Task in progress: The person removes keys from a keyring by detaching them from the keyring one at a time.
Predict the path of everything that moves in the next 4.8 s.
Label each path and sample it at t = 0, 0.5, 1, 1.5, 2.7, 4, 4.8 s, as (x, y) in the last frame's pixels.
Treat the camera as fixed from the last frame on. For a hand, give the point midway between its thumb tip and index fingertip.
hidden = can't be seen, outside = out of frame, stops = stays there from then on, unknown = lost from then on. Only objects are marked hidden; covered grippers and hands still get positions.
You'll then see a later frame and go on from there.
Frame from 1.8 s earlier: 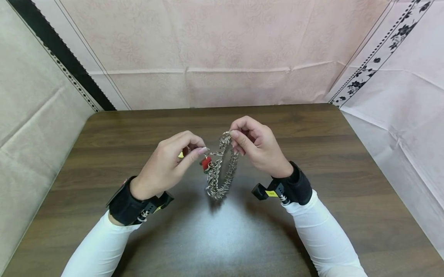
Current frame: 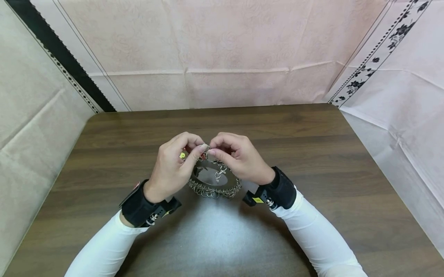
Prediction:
red key tag: (203, 156) (204, 157) hidden hidden (196, 156) (188, 155) (189, 158)

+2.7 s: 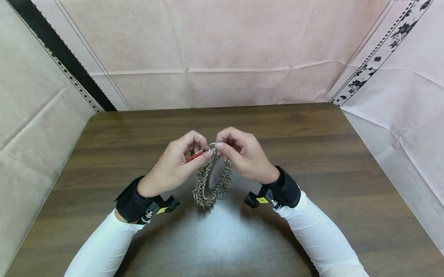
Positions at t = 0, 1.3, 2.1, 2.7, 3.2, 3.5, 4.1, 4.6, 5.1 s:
large metal key organizer ring with small rings and tags: (212, 177) (216, 176) (216, 177) (217, 178) (216, 178) (215, 178) (218, 189) (216, 187) (209, 179)
right hand: (216, 148) (212, 152) (211, 152) (212, 153) (210, 152) (208, 149) (214, 160) (216, 152) (217, 149)

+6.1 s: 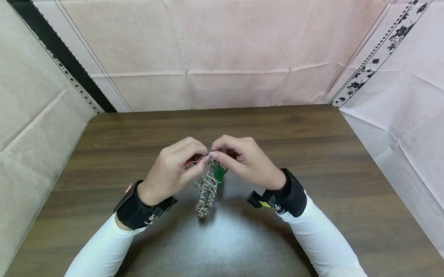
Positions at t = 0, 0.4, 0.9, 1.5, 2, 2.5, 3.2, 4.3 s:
large metal key organizer ring with small rings and tags: (209, 186) (218, 188) (219, 185) (220, 181) (219, 184) (218, 189) (218, 187) (209, 188)
right hand: (211, 156) (213, 154) (213, 151) (216, 147) (213, 150) (209, 158) (213, 154) (213, 151)

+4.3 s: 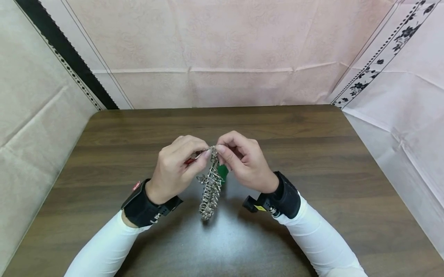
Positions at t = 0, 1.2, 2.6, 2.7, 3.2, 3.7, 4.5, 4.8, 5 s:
large metal key organizer ring with small rings and tags: (212, 187) (210, 187) (208, 183) (208, 184) (213, 190) (208, 188) (213, 187) (222, 186) (224, 184)
left hand: (208, 152) (209, 156) (208, 154) (208, 154) (212, 160) (210, 158) (215, 161) (211, 156) (207, 150)
right hand: (216, 150) (215, 156) (216, 151) (216, 152) (216, 158) (217, 154) (222, 149) (226, 147) (227, 146)

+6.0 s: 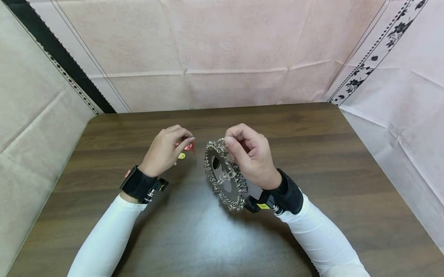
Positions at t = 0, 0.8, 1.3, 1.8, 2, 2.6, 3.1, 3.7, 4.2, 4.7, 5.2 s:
large metal key organizer ring with small rings and tags: (225, 175) (224, 180) (223, 181) (225, 178) (225, 178) (218, 176) (218, 168) (227, 165) stops
red key tag: (192, 147) (193, 156) (191, 155) (196, 159) (195, 161) (194, 162) (194, 162) (194, 162) hidden hidden hidden
left hand: (192, 140) (191, 148) (186, 148) (186, 158) (187, 160) (197, 149) (210, 165) (205, 159) (223, 173) (216, 171) (211, 162)

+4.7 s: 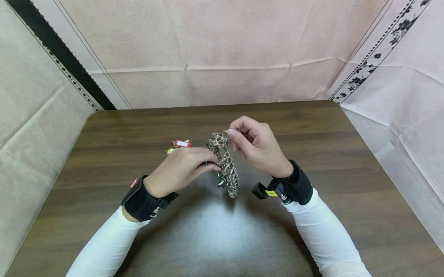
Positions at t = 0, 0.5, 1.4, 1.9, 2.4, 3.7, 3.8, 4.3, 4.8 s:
large metal key organizer ring with small rings and tags: (225, 164) (227, 163) (212, 176) (214, 173) (216, 173) (212, 179) stops
left hand: (217, 169) (212, 160) (206, 152) (203, 147) (205, 149) (202, 145) (202, 146) (204, 150) (205, 149)
right hand: (229, 136) (229, 134) (222, 140) (216, 145) (214, 149) (216, 148) (216, 149) (218, 147) (215, 150)

